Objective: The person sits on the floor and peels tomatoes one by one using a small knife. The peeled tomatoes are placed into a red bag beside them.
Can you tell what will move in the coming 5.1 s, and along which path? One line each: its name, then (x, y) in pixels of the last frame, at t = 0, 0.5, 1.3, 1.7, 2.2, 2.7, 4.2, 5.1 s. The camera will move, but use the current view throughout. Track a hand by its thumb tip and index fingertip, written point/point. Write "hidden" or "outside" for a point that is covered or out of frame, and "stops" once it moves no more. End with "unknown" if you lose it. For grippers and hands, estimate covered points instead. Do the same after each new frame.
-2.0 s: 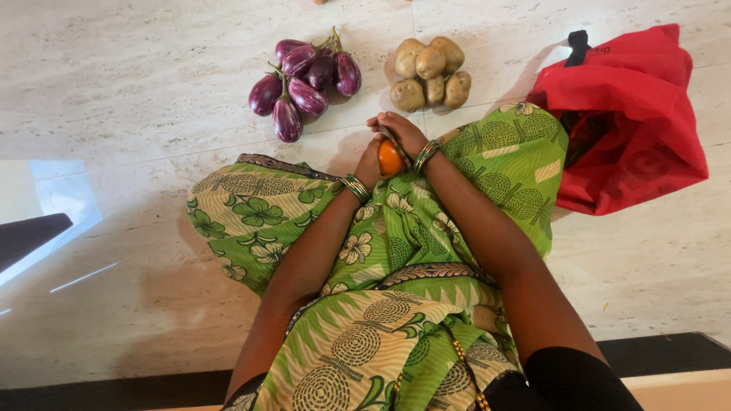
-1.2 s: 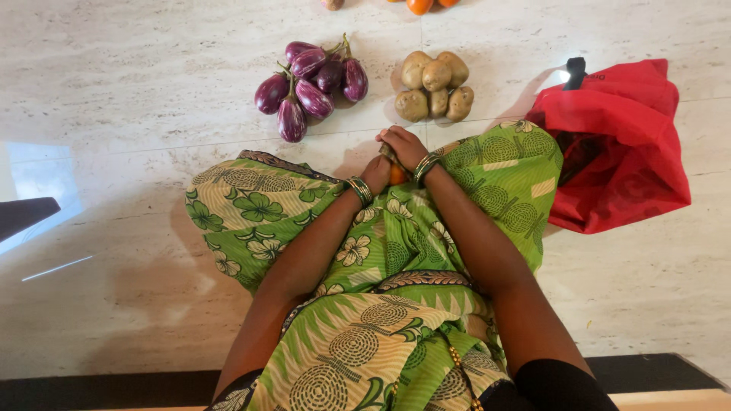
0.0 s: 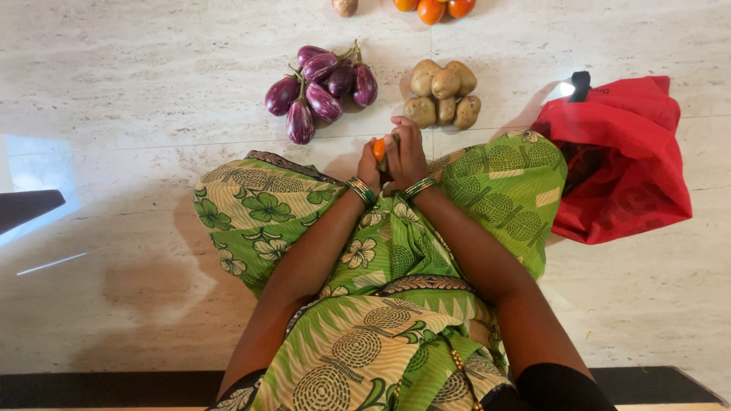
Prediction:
orange-red tomato: (380, 151) (407, 170) (403, 163) (391, 153) (394, 158) hidden (391, 141) (392, 147)
left hand: (373, 139)/(392, 140) (399, 150)/(412, 162) (398, 143)/(408, 160) (379, 129)/(400, 148) (394, 138)/(409, 144) (381, 136)/(400, 137) (375, 128)/(391, 135) (380, 128)/(394, 134)
right hand: (386, 139)/(391, 137) (405, 130)/(397, 137) (406, 127)/(399, 134) (393, 133)/(399, 141) (396, 132)/(405, 140) (383, 150)/(393, 152) (396, 135)/(394, 133) (397, 142)/(397, 127)

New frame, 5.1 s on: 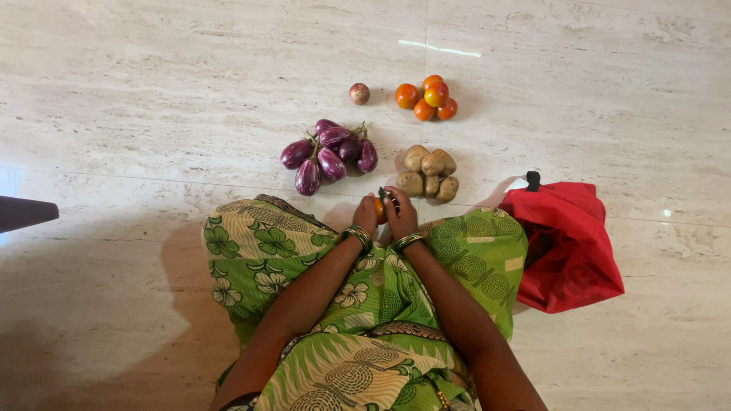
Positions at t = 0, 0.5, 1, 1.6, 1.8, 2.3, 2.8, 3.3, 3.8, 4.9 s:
orange-red tomato: (378, 208) (362, 204) (384, 210) (384, 209) (371, 203) (371, 201) (384, 207) (395, 216) hidden (374, 213)
left hand: (368, 193)/(378, 201) (352, 190)/(370, 197) (375, 195)/(385, 202) (371, 192)/(382, 198) (360, 189)/(371, 196) (355, 188)/(371, 197) (371, 190)/(383, 199) (387, 199)/(391, 205) (378, 193)/(385, 200) (364, 191)/(380, 202)
right hand: (386, 201)/(387, 190) (379, 209)/(376, 203) (391, 200)/(385, 197) (392, 197)/(386, 197) (384, 208)/(380, 200) (385, 203)/(383, 197) (393, 197)/(390, 196) (399, 193)/(394, 194) (389, 205)/(385, 196) (380, 216)/(376, 205)

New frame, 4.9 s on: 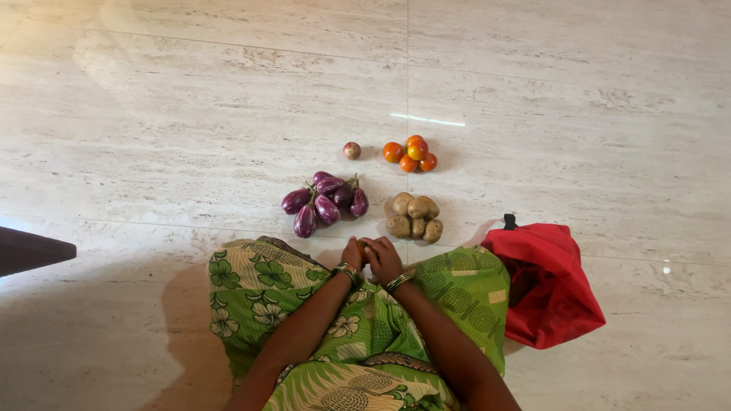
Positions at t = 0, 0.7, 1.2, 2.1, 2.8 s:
left hand: (353, 229)/(368, 240) (354, 234)/(367, 241) (369, 241)/(371, 244) (375, 238)/(372, 239) (382, 241)/(375, 242)
right hand: (369, 249)/(365, 239) (369, 253)/(366, 245) (362, 272)/(370, 237) (367, 268)/(373, 237) (372, 267)/(375, 240)

